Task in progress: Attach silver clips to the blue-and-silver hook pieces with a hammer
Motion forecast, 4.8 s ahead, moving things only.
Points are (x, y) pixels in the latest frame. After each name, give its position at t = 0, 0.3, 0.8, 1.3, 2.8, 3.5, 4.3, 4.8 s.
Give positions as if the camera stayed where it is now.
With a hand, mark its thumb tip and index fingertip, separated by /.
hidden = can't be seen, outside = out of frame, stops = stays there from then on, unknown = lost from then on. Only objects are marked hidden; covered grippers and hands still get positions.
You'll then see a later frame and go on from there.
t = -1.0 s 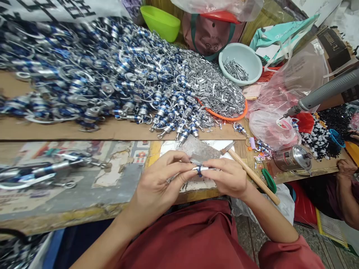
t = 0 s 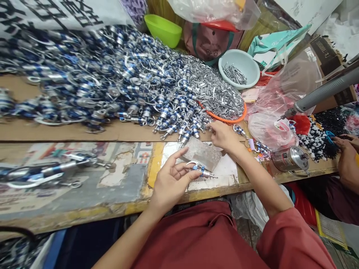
left hand: (202, 170)/(187, 148) (203, 169)/(189, 150) (202, 169)/(189, 149) (202, 169)/(189, 150) (203, 173)/(189, 150) (203, 169)/(189, 150) (203, 170)/(195, 159) (202, 172)/(199, 171)
right hand: (214, 135)/(208, 130) (214, 159)/(206, 160) (203, 160)/(197, 163) (218, 169)/(208, 167) (200, 163)/(195, 162) (237, 169)/(234, 155) (241, 168)/(239, 155) (221, 129)/(216, 127)

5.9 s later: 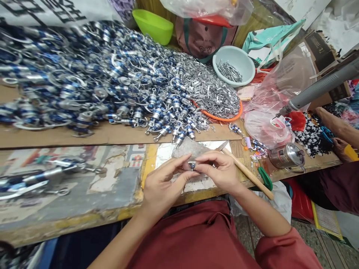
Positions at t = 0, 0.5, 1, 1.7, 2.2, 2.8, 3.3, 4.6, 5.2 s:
wooden-handled hammer: (245, 170) (245, 170) (245, 170) (245, 170) (245, 170) (245, 170) (238, 164) (240, 153) (250, 171)
blue-and-silver hook piece: (192, 166) (197, 173) (195, 173) (194, 170) (193, 170) (192, 170) (193, 171) (86, 182) (86, 182)
left hand: (193, 170)/(192, 156) (195, 175)/(197, 176) (198, 181)/(192, 159) (199, 175)/(181, 149) (199, 174)/(182, 149) (198, 174)/(182, 149) (199, 174)/(184, 149) (115, 160)/(113, 143) (167, 139)/(163, 125)
right hand: (193, 166)/(192, 164) (210, 186)/(198, 186) (203, 176)/(200, 174) (214, 131)/(209, 127) (198, 159)/(193, 166) (197, 177)/(199, 176) (236, 165)/(236, 161) (237, 151)/(235, 144) (210, 131)/(207, 133)

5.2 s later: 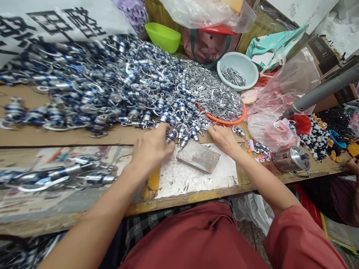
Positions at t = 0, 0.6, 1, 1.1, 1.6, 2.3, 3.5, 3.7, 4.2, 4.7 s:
blue-and-silver hook piece: (171, 135) (192, 161) (190, 163) (191, 164) (192, 166) (197, 169) (199, 172) (197, 172) stops
left hand: (173, 140)/(168, 127) (197, 167)/(193, 155) (199, 170)/(200, 155) (199, 169)/(202, 156) (200, 173)/(199, 158) (199, 173)/(202, 166) (197, 170)/(194, 159) (200, 175)/(188, 153) (200, 173)/(181, 152) (198, 172)/(177, 152)
right hand: (214, 133)/(210, 135) (203, 142)/(201, 142) (194, 160)/(191, 160) (192, 161)/(191, 163) (195, 167)/(195, 168) (202, 168)/(200, 171) (203, 178)/(201, 174) (207, 167)/(206, 168) (217, 128)/(212, 127) (205, 167)/(197, 170)

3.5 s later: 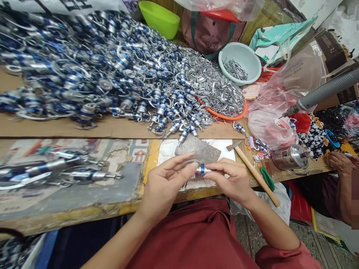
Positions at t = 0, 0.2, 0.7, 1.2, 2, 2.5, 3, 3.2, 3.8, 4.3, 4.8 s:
wooden-handled hammer: (253, 171) (253, 171) (253, 171) (253, 171) (249, 165) (236, 167) (242, 166) (235, 167) (249, 165) stops
blue-and-silver hook piece: (201, 170) (198, 169) (197, 169) (198, 168) (199, 169) (199, 169) (199, 168) (199, 168) (206, 174) (201, 170) (202, 173)
left hand: (198, 167)/(194, 155) (201, 173)/(188, 149) (200, 170)/(180, 148) (199, 168)/(177, 148) (199, 168)/(177, 148) (199, 168)/(176, 148) (199, 168)/(175, 147) (199, 168)/(175, 147) (202, 171)/(201, 173) (201, 172)/(195, 153) (201, 176)/(205, 169)
right hand: (204, 175)/(202, 172) (208, 163)/(207, 165) (218, 124)/(212, 122) (206, 164)/(198, 166) (243, 159)/(242, 151) (236, 174)/(219, 160) (237, 178)/(222, 161) (233, 178)/(219, 162) (227, 133)/(221, 131) (204, 157)/(200, 159) (206, 175)/(203, 177)

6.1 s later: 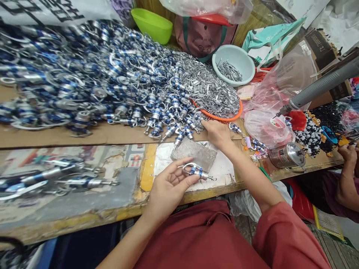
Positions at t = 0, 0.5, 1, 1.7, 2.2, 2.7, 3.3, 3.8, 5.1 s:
wooden-handled hammer: (243, 168) (243, 168) (243, 168) (228, 167) (233, 169) (243, 167) stops
blue-and-silver hook piece: (197, 172) (197, 173) (198, 174) (197, 174) (199, 174) (199, 173) (196, 170) (191, 165) (194, 174)
left hand: (199, 175)/(193, 161) (199, 176)/(196, 169) (199, 176)/(194, 174) (197, 176)/(193, 173) (199, 175)/(195, 172) (193, 177)/(199, 171) (191, 173)/(194, 171) (193, 168)/(197, 160) (195, 169)/(191, 170)
right hand: (208, 128)/(201, 126) (206, 151)/(203, 153) (191, 165)/(185, 164) (236, 174)/(223, 160) (237, 174)/(232, 159) (209, 145)/(201, 144) (210, 141)/(203, 143) (200, 165)/(204, 170) (204, 175)/(194, 178)

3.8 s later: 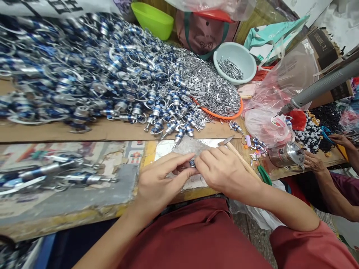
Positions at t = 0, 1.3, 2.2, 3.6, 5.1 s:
wooden-handled hammer: (246, 165) (246, 165) (246, 165) (240, 158) (238, 152)
blue-and-silver hook piece: (192, 162) (194, 172) (195, 170) (193, 167) (12, 186)
left hand: (194, 166)/(198, 157) (196, 167)/(192, 167) (201, 174)/(186, 149) (198, 171)/(185, 149) (138, 131)/(138, 125)
right hand: (201, 163)/(205, 168) (205, 172)/(195, 175) (220, 129)/(215, 127) (235, 157)/(236, 151) (226, 140)/(222, 137)

